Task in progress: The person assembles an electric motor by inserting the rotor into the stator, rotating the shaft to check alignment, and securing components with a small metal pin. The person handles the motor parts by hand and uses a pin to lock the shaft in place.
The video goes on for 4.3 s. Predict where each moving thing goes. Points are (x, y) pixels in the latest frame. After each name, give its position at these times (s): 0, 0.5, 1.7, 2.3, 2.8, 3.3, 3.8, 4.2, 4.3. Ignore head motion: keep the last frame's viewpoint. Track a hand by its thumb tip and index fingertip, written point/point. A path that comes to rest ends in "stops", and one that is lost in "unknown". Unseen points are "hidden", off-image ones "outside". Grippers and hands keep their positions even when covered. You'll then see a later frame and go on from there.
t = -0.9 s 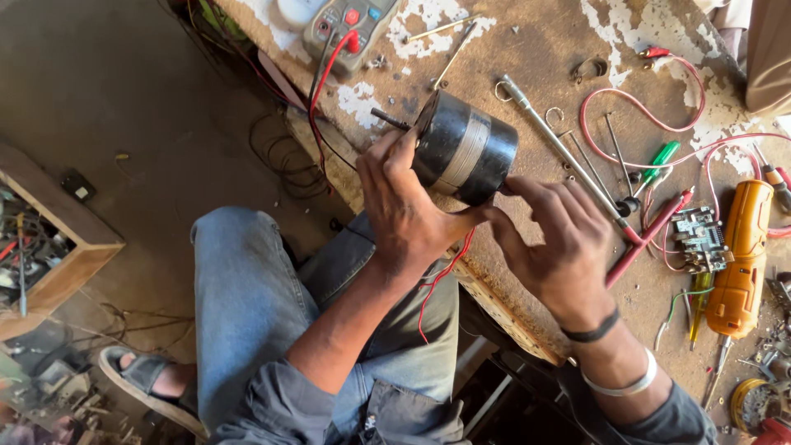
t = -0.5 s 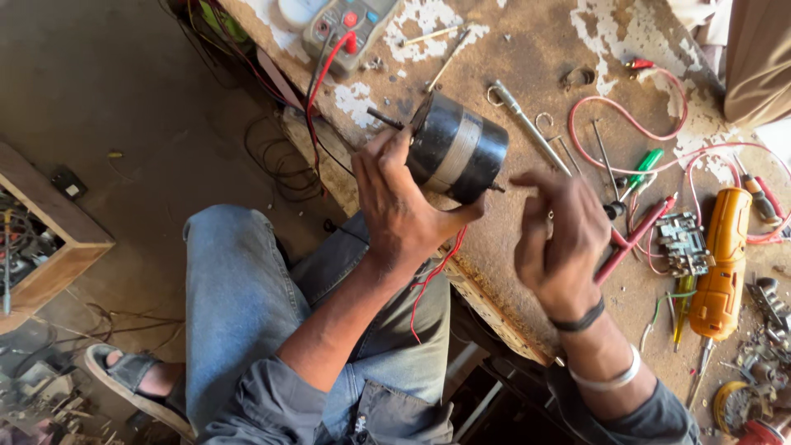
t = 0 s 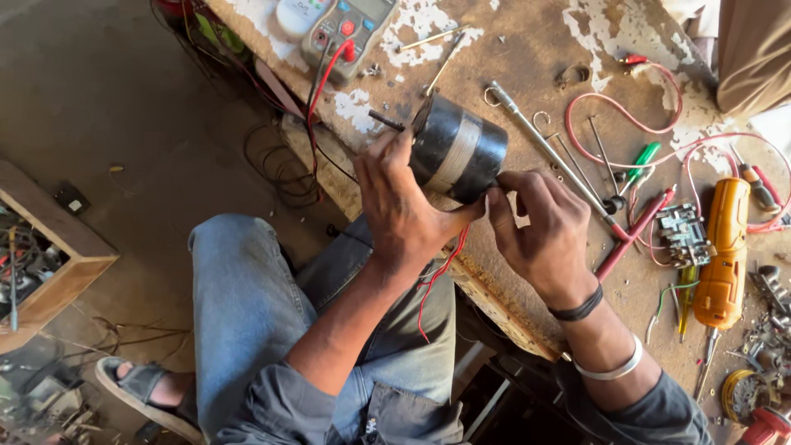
black cylindrical electric motor with silver band: (456, 151) (456, 150) (470, 155) (469, 159) (479, 167) (498, 177) (484, 185) (455, 166) (454, 165)
left hand: (491, 188)/(411, 125) (484, 185)/(411, 129) (494, 195)/(433, 136) (486, 192)/(430, 137) (485, 203)/(461, 152) (472, 188)/(441, 123) (504, 239)/(462, 140) (495, 204)/(430, 117) (494, 202)/(428, 116)
right hand: (496, 191)/(507, 186) (492, 195)/(502, 182) (505, 197)/(498, 228) (503, 205)/(497, 232) (565, 177)/(514, 196) (529, 197)/(517, 147) (544, 231)/(523, 135) (501, 194)/(492, 234) (499, 195)/(488, 230)

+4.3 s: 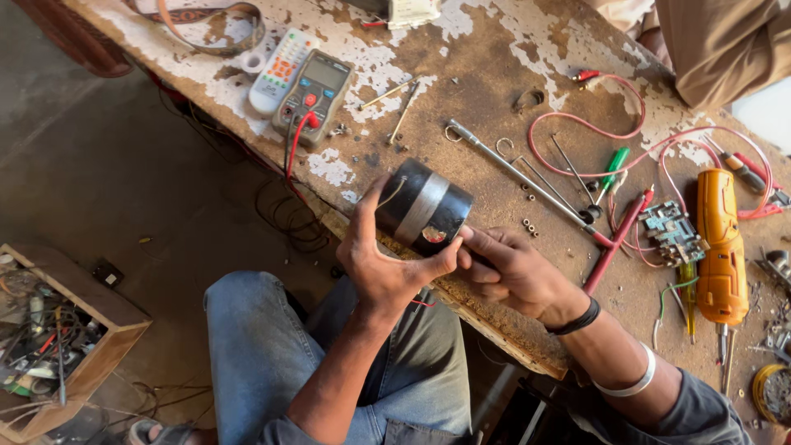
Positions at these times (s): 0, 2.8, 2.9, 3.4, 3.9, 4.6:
black cylindrical electric motor with silver band: (423, 209) (407, 204) (414, 210) (432, 208) stops
left hand: (459, 240)/(385, 175) (416, 226)/(371, 188) (430, 242)/(396, 193) (428, 231)/(395, 194) (411, 212)/(398, 203) (408, 155)/(381, 145)
right hand: (472, 229)/(467, 263) (465, 236)/(466, 220) (471, 251)/(469, 227) (598, 159)/(602, 148) (645, 138)/(646, 127) (563, 188)/(559, 172)

